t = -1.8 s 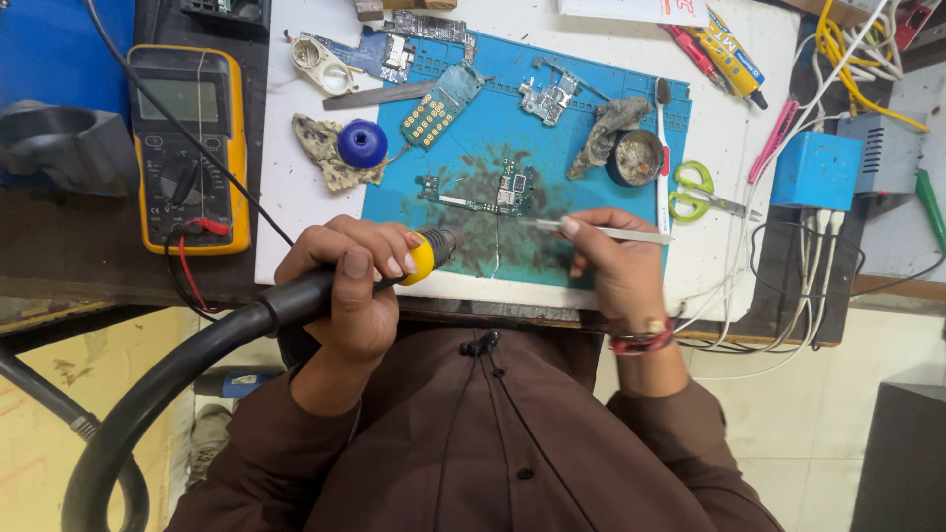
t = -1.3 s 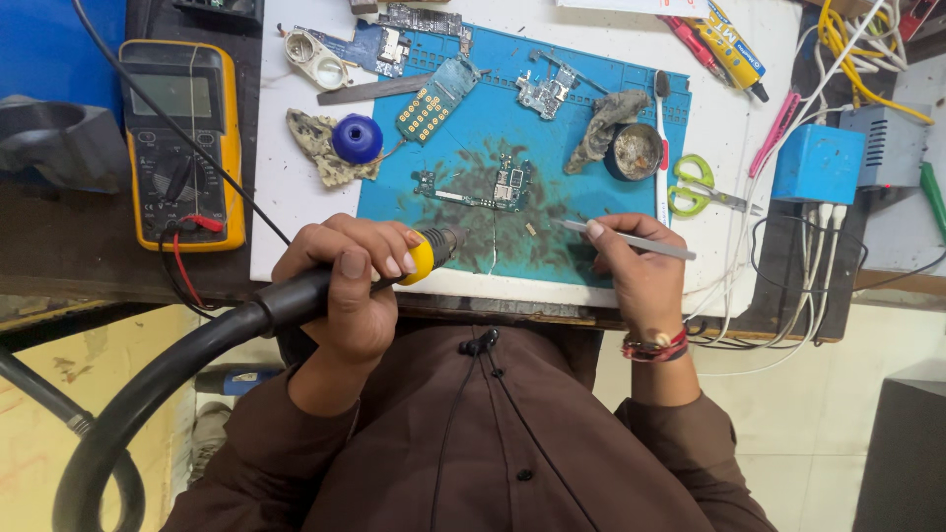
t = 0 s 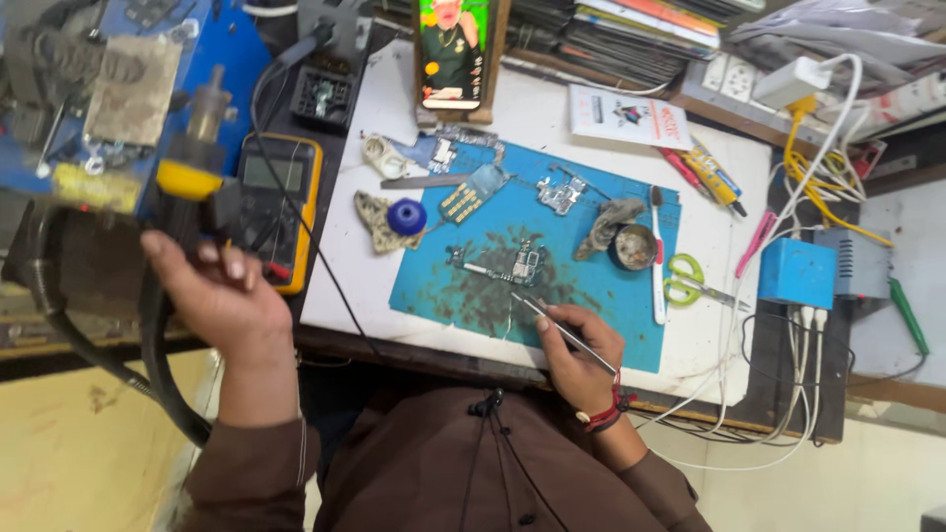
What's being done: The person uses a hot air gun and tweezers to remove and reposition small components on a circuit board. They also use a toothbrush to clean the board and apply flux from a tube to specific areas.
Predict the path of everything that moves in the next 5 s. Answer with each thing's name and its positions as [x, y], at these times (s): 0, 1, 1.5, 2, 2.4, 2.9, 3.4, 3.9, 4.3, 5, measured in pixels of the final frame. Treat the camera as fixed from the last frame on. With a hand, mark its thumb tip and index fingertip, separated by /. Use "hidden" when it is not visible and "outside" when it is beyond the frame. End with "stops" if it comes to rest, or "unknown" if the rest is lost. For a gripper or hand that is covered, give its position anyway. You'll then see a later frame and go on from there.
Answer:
hot air gun with yellow collar: [185, 195] [181, 210] [181, 210] [181, 210] [181, 210] [181, 210] [150, 187] [464, 290] [464, 273] [458, 261]
metal tweezers: [566, 334] [560, 328] [557, 327] [560, 329] [561, 329] [560, 331] [574, 330] [471, 309] [467, 283] [621, 330]
left hand: [141, 245]/[179, 240] [132, 241]/[99, 205] [153, 255]/[126, 223] [167, 257]/[168, 240] [163, 251]/[84, 222] [144, 264]/[132, 261] [199, 267]/[156, 243] [438, 348]/[419, 305] [458, 399]/[435, 342] [445, 239]/[437, 246]
right hand: [543, 318]/[551, 310] [541, 314]/[548, 304] [537, 313]/[545, 304] [540, 316]/[548, 306] [540, 316]/[549, 307] [539, 317]/[547, 307] [553, 324]/[556, 305] [458, 331]/[455, 315] [450, 309]/[447, 297] [603, 327]/[605, 307]

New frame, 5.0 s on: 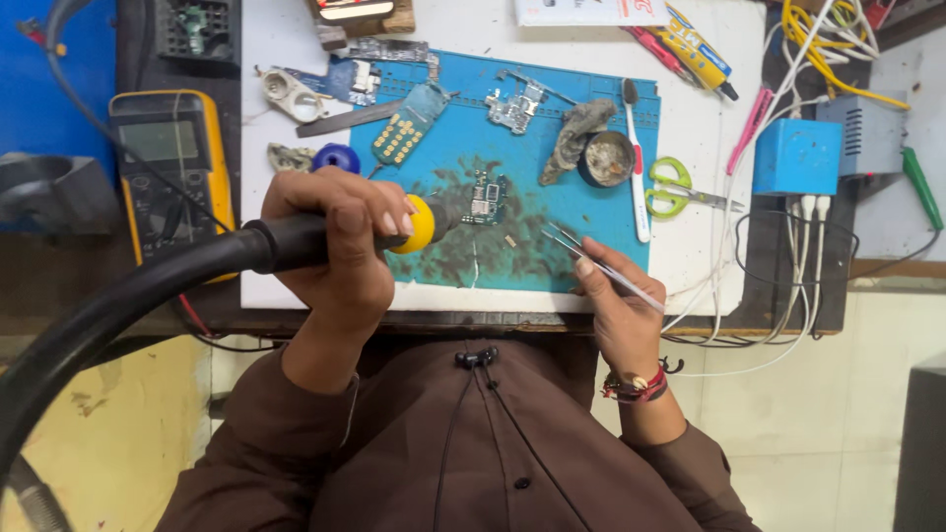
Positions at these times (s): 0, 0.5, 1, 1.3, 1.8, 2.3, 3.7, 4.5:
metal tweezers: [603, 267] [566, 285] [571, 284] [555, 248] [542, 223] [537, 223] [552, 221] [529, 251]
tiny beige connector component: [510, 239] [510, 239] [510, 240] [482, 224] [466, 221] stops
right hand: [582, 266]/[584, 243] [546, 282]/[555, 260] [550, 277]/[555, 259] [534, 249]/[535, 233] [518, 232]/[515, 215] [516, 233]/[513, 216] [519, 225]/[518, 204] [503, 244]/[509, 226]

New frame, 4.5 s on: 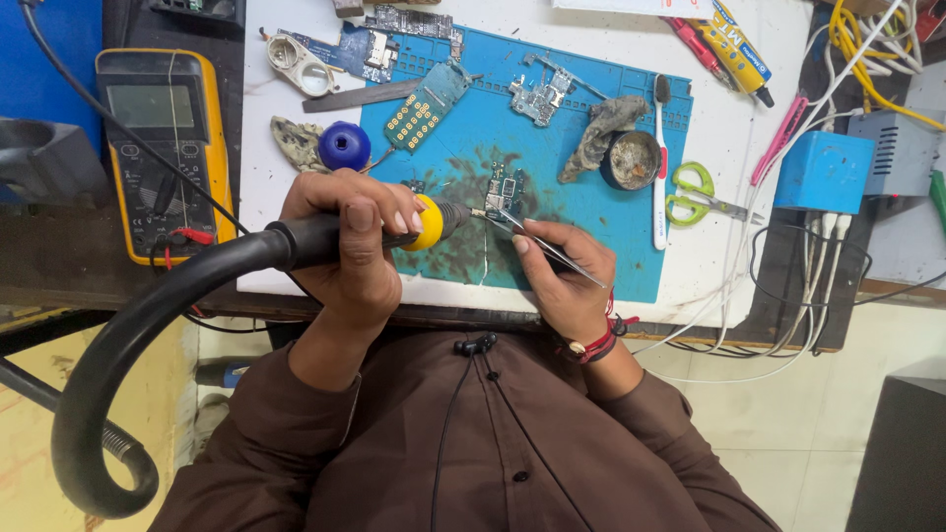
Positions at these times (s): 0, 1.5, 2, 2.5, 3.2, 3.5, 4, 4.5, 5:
left hand: [359, 208]/[362, 208] [359, 211]/[361, 212] [359, 211]/[364, 214] [358, 210]/[359, 212] [369, 212]/[372, 216] stops

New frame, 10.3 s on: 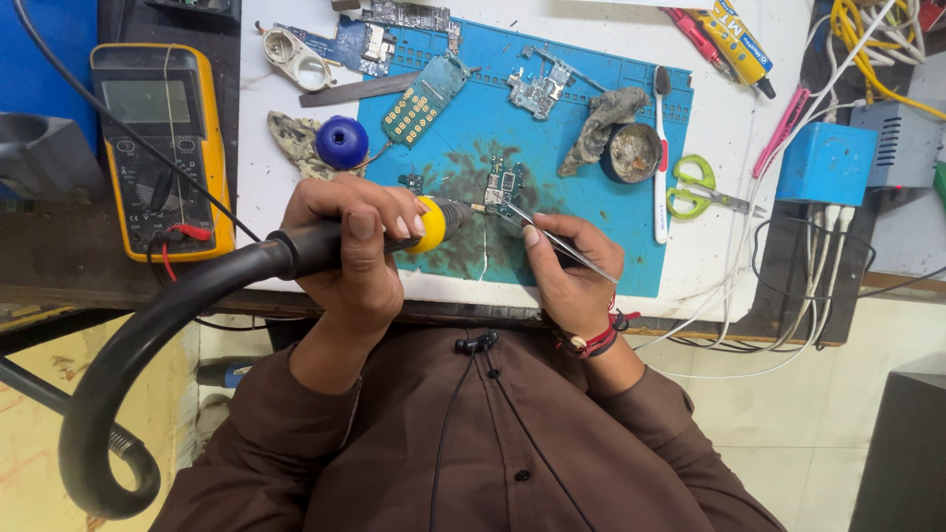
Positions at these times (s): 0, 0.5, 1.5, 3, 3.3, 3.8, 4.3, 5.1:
hot air gun with yellow collar: [392, 232] [407, 235] [120, 302] [6, 192] stops
L-shaped green circuit board: [495, 189] [495, 189] [495, 189] [495, 189] [495, 189] [495, 189] [495, 189] [479, 204]
left hand: [363, 214]/[366, 217] [381, 215]/[383, 218] outside/[69, 354] [445, 236]/[441, 212] [446, 236]/[440, 212] [447, 236]/[443, 218] [448, 233]/[442, 217] [445, 228]/[429, 201]

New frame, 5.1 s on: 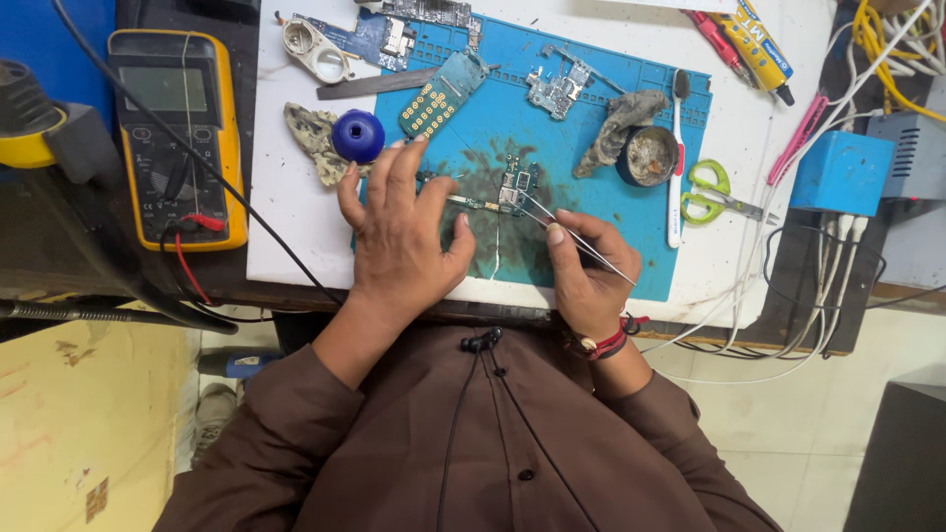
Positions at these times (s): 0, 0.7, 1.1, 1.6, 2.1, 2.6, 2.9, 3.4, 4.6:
left hand: [463, 218]/[448, 191] [497, 264]/[469, 245] [496, 274]/[482, 252] [517, 268]/[488, 221] [519, 270]/[493, 225] [521, 276]/[492, 229] stops
right hand: [556, 228]/[561, 215] [569, 224]/[572, 203] [556, 224]/[562, 203] [550, 221]/[557, 204] [542, 220]/[550, 198] [552, 221]/[557, 199] [541, 225]/[546, 203] [544, 223]/[551, 201] [550, 221]/[557, 201]

